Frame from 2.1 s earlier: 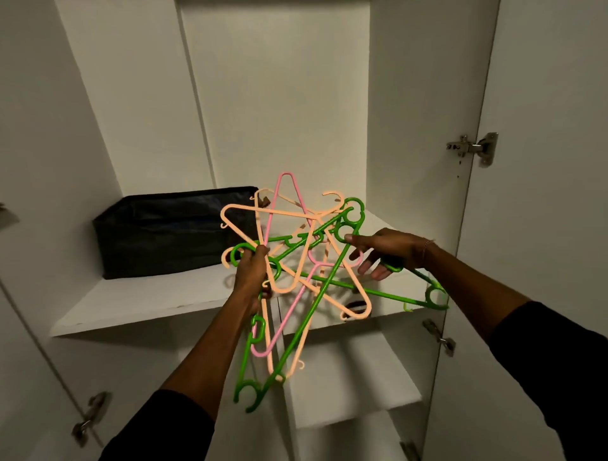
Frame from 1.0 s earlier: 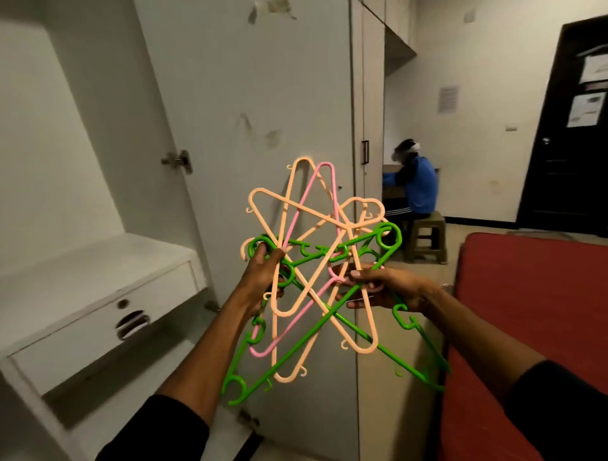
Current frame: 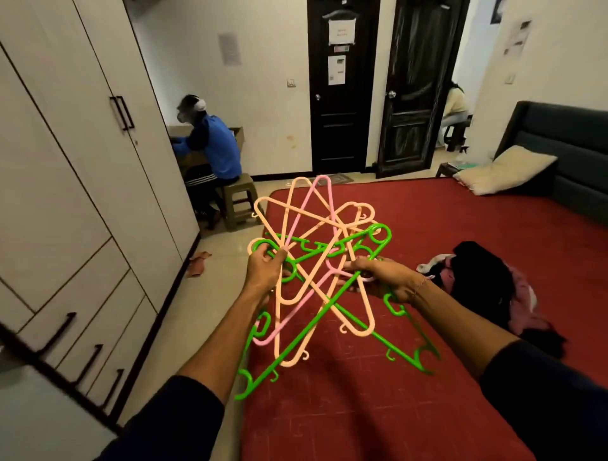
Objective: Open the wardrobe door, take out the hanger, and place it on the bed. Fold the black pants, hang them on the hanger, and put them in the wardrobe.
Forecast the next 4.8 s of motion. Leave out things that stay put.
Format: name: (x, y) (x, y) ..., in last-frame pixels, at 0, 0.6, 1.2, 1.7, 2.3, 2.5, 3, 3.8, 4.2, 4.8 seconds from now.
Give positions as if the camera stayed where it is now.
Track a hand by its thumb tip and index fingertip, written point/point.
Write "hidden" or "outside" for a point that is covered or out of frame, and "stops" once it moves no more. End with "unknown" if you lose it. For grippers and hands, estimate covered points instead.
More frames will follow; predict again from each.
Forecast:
bunch of green, peach and pink plastic hangers: (318, 269) (332, 279) (325, 266) (318, 253) stops
black pants: (483, 285) (483, 285) (483, 285) (483, 285) (483, 285) (483, 285) (483, 285) (483, 285) (466, 298) (478, 297)
left hand: (284, 249)/(283, 252) (319, 250)/(315, 254) (311, 240)/(313, 244) (301, 229)/(295, 237) (336, 248)/(333, 236) (352, 253)/(348, 239) (408, 260)/(403, 243) (480, 273)/(475, 264) (478, 270)/(475, 274) (497, 239)/(491, 244)
right hand: (345, 269)/(342, 271) (359, 259)/(358, 263) (342, 243)/(346, 249) (346, 218)/(357, 223) (346, 242)/(350, 240) (360, 249)/(364, 245) (416, 263)/(423, 261) (499, 280)/(497, 278) (497, 279)/(496, 279) (510, 239)/(504, 240)

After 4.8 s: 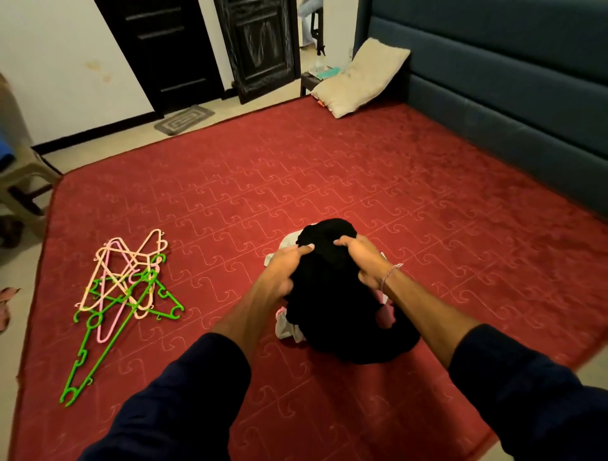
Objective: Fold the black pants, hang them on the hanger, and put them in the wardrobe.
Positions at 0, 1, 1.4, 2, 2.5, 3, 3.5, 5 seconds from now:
black pants: (333, 290) (279, 280) (163, 297) outside outside outside outside outside
left hand: (317, 248)/(316, 250) (228, 125)/(246, 122) outside unknown
right hand: (334, 245)/(329, 243) (249, 119)/(252, 100) outside unknown

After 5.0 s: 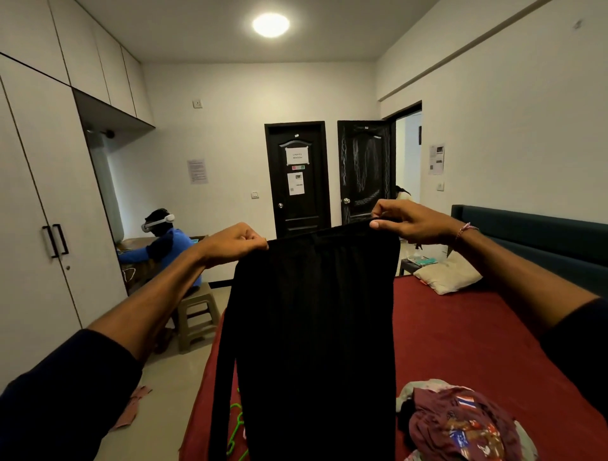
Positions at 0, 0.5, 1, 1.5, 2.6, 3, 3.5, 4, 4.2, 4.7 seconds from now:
black pants: (318, 352) (310, 358) (317, 350) (328, 338) (339, 311) (338, 312) (339, 310) (354, 321) (368, 325) (352, 333)
left hand: (269, 242)/(252, 253) (298, 224)/(297, 244) (278, 245)/(273, 279) (250, 207)/(246, 206) (257, 156)/(242, 144) (269, 158)/(254, 156) (292, 162)/(282, 165) (338, 198)/(333, 180) (340, 189)/(336, 179) (345, 212)/(346, 191)
right hand: (374, 225)/(374, 227) (346, 272)/(339, 267) (369, 204)/(355, 207) (376, 206)/(379, 199) (373, 155)/(393, 141) (371, 170)/(379, 155) (376, 203)/(338, 182) (346, 192)/(347, 199) (345, 190)/(343, 199) (358, 191)/(352, 199)

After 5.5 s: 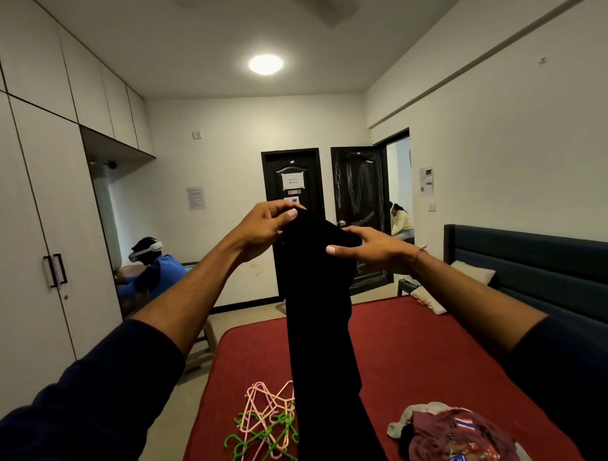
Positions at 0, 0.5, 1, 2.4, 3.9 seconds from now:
black pants: (323, 347) (305, 331) (321, 321) (301, 324) (297, 315)
left hand: (292, 213)/(303, 212) (291, 194)/(275, 192) (307, 198)/(302, 211) (305, 187)/(285, 185) (273, 151)/(242, 164)
right hand: (331, 250)/(334, 239) (317, 193)/(321, 183) (308, 191)/(311, 179) (343, 291)/(327, 315) (359, 275)/(359, 274)

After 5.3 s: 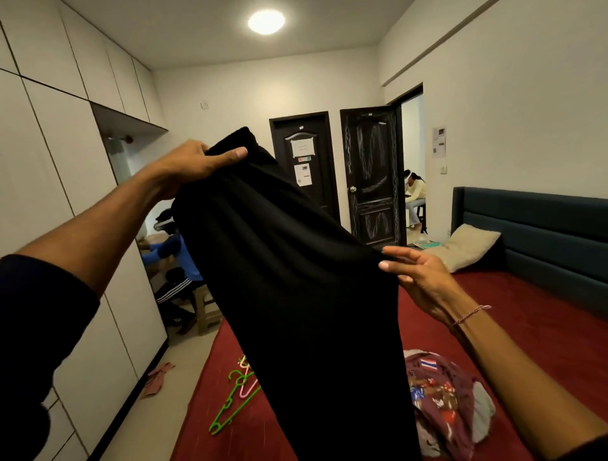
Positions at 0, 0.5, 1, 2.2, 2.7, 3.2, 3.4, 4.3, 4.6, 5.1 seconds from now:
black pants: (318, 318) (355, 359) outside outside outside outside outside outside outside outside
left hand: (245, 148)/(222, 173) (185, 293)/(190, 312) outside outside outside outside/(370, 456) outside (364, 460)/outside outside outside
right hand: (382, 270)/(380, 252) (321, 282)/(321, 270) outside outside outside outside/(448, 457) outside outside outside outside

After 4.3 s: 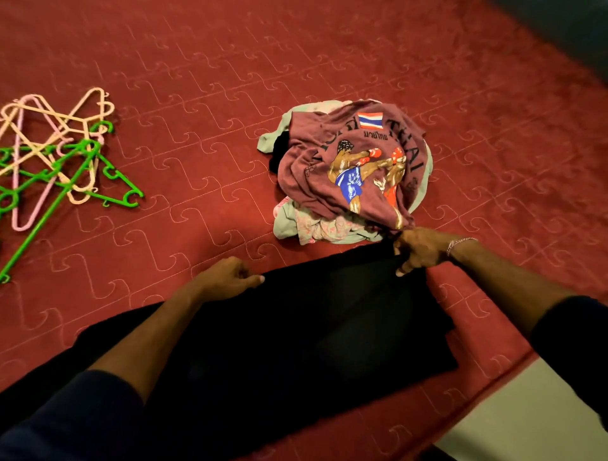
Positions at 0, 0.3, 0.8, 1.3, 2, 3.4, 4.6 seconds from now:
black pants: (242, 361) (243, 363) (245, 366) (212, 382) (208, 376) (208, 376) (224, 352)
left hand: (263, 279)/(248, 292) (264, 301)/(258, 289) (248, 302)/(243, 285) (163, 333)/(138, 330) (129, 321)/(128, 312) (89, 391)/(56, 351) outside
right hand: (403, 270)/(404, 261) (403, 271)/(399, 253) (388, 251)/(393, 248) (391, 249)/(389, 238) (274, 283)/(276, 264) (90, 321)/(82, 299) (50, 422)/(69, 349)

